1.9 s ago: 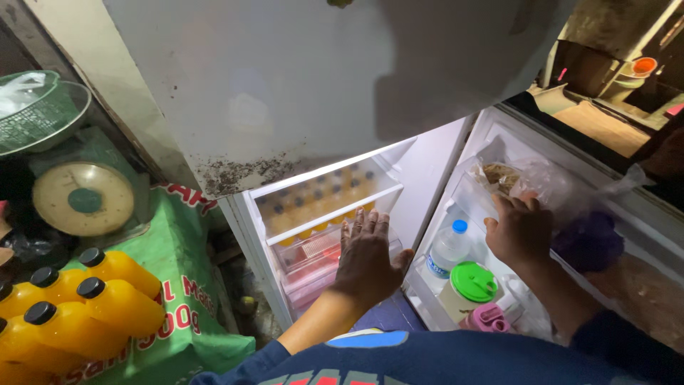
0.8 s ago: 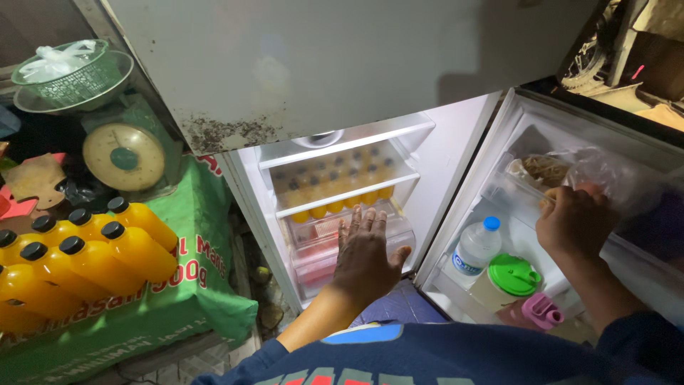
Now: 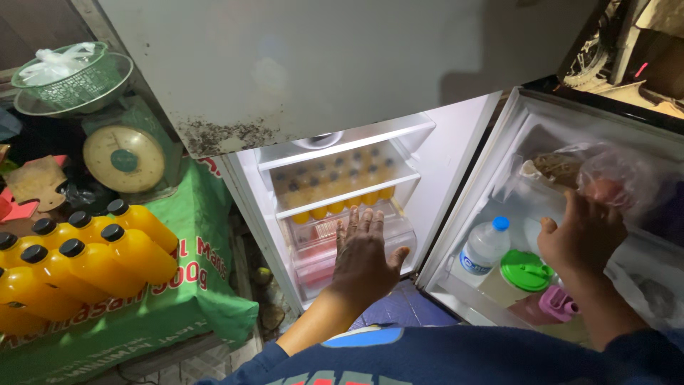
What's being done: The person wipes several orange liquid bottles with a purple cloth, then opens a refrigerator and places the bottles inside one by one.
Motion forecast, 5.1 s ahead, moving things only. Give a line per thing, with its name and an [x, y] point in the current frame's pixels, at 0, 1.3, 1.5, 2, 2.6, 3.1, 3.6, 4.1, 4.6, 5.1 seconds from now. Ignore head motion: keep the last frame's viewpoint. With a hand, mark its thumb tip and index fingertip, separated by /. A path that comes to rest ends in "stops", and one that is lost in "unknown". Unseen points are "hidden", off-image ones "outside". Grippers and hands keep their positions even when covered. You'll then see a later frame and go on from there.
refrigerator door: [561, 225] [526, 219] [523, 222] [436, 267] stops
orange juice bottle with black cap: [145, 257] [145, 257] [145, 257] [145, 257] [145, 257] [145, 257] [145, 257] [145, 257] [145, 257] [127, 272]
left hand: [404, 250]/[375, 211] [342, 276]/[307, 242] [321, 292]/[282, 256] [279, 333]/[238, 299] [206, 327]/[146, 305] [211, 330]/[163, 316] [180, 298]/[138, 293] [189, 307]/[151, 304] [180, 325]/[142, 326] [127, 276]/[109, 277]
right hand: [550, 221]/[570, 199] [541, 221]/[572, 196] [528, 222]/[557, 200] [479, 233]/[504, 215] [273, 285]/[277, 237] [264, 304]/[268, 267] [228, 276]/[233, 247] [232, 291]/[236, 264] [203, 309]/[204, 283] [133, 275]/[130, 260]

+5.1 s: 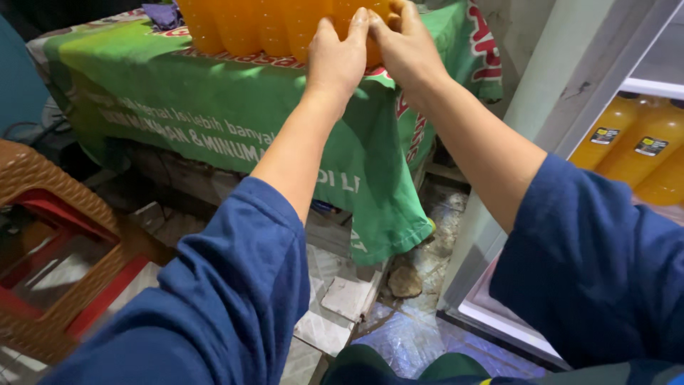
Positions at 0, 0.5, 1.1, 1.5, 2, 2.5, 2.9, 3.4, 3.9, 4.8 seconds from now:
orange juice bottle with black cap: [359, 21] [359, 26] [361, 30] [411, 22] [609, 158] [677, 231] [666, 206] [635, 168] [610, 165] [593, 156]
left hand: [362, 11]/[334, 20] [386, 26]/[336, 23] [389, 43]/[344, 30] [442, 60]/[396, 35] [611, 250]/[565, 186] [675, 307]/[655, 253] [647, 259]/[614, 197] [639, 235]/[590, 168] [626, 213]/[589, 168] [622, 212]/[571, 177]
right hand: [371, 13]/outside [361, 33]/[381, 17] [357, 55]/[392, 20] [386, 72]/[429, 27] [549, 253]/[618, 192] [619, 295]/outside [640, 248]/[682, 227] [588, 197]/[629, 191] [575, 192]/[612, 179] [563, 188]/[605, 171]

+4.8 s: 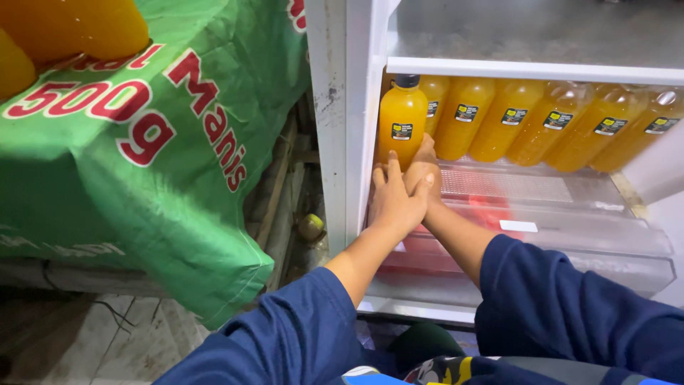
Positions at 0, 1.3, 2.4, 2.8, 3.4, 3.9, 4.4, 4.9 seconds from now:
orange juice bottle with black cap: [11, 66] [11, 66] [11, 66] [11, 66] outside outside outside outside
left hand: [431, 179]/[388, 151] [436, 207]/[402, 164] [13, 82]/outside [32, 59]/outside [37, 25]/outside [13, 58]/outside [7, 82]/outside [39, 159]/outside
right hand: [387, 163]/[418, 136] [397, 170]/[406, 158] [16, 94]/[13, 47] [39, 104]/[32, 86] [43, 108]/[44, 102] [46, 109]/[62, 27] outside/[32, 10] outside/[10, 37]

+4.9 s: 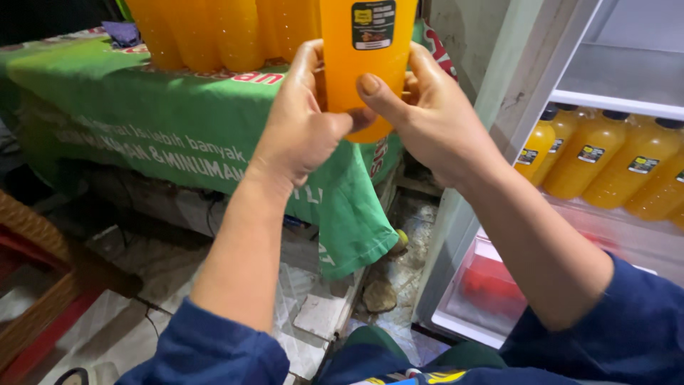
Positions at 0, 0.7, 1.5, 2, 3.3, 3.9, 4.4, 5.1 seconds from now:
orange juice bottle with black cap: [367, 59] [617, 129] [597, 205] [577, 195] [570, 162] [574, 166] [573, 160] [572, 150]
left hand: [355, 113]/[352, 47] [579, 215]/[581, 142] [579, 247]/[581, 209] [563, 225]/[555, 193] [576, 225]/[553, 173] [575, 228]/[553, 175] [566, 169]/[579, 147] [351, 34]/[330, 11]
right hand: [364, 86]/[372, 45] [580, 191]/[603, 151] [576, 236]/[595, 212] [559, 218]/[581, 201] [565, 197]/[582, 187] [563, 197]/[591, 185] [587, 138]/[601, 129] [374, 57]/[384, 35]

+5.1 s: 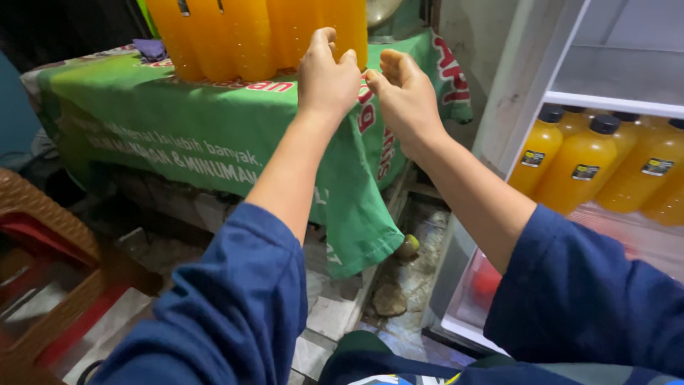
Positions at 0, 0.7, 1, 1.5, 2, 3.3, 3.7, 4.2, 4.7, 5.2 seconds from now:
orange juice bottle with black cap: [344, 27] [348, 15] [348, 15] [344, 20] [349, 36] [470, 110] [558, 159] [640, 196] [655, 220] [645, 217]
left hand: [349, 50]/[330, 29] [352, 31]/[326, 26] [360, 36]/[339, 37] [362, 33]/[329, 29] [369, 42]/[356, 36] [493, 166]/[444, 130] [577, 225]/[526, 173] [655, 260]/[609, 202] [665, 273]/[628, 221] [649, 264]/[612, 218]
right hand: [370, 72]/[382, 51] [339, 59]/[386, 15] [338, 67]/[382, 17] [343, 67]/[379, 18] [341, 69]/[367, 30] [442, 188]/[453, 137] [526, 224]/[538, 174] [588, 254]/[609, 215] [608, 270]/[637, 241] [607, 259]/[639, 236]

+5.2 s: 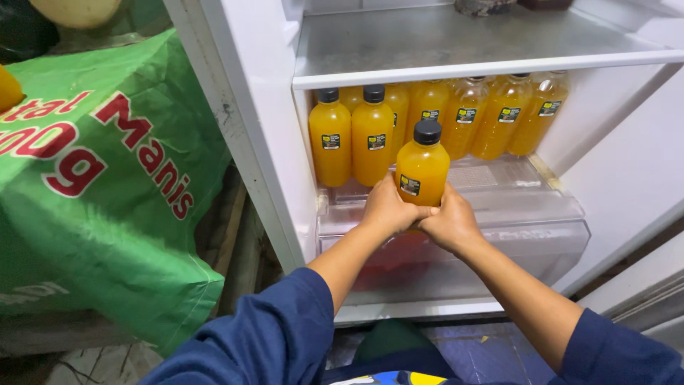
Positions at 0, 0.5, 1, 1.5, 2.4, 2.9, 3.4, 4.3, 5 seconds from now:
orange juice bottle with black cap: [422, 171] [424, 156] [419, 137] [415, 135] stops
left hand: [436, 213]/[404, 178] [430, 191]/[395, 162] [428, 185]/[394, 167] [423, 189]/[394, 170] [365, 191]/[363, 178] [92, 236]/[82, 205] outside outside outside
right hand: [409, 219]/[426, 186] [421, 193]/[428, 169] [402, 179]/[427, 157] [395, 173]/[428, 147] [384, 180]/[386, 171] [147, 186]/[116, 166] outside outside outside

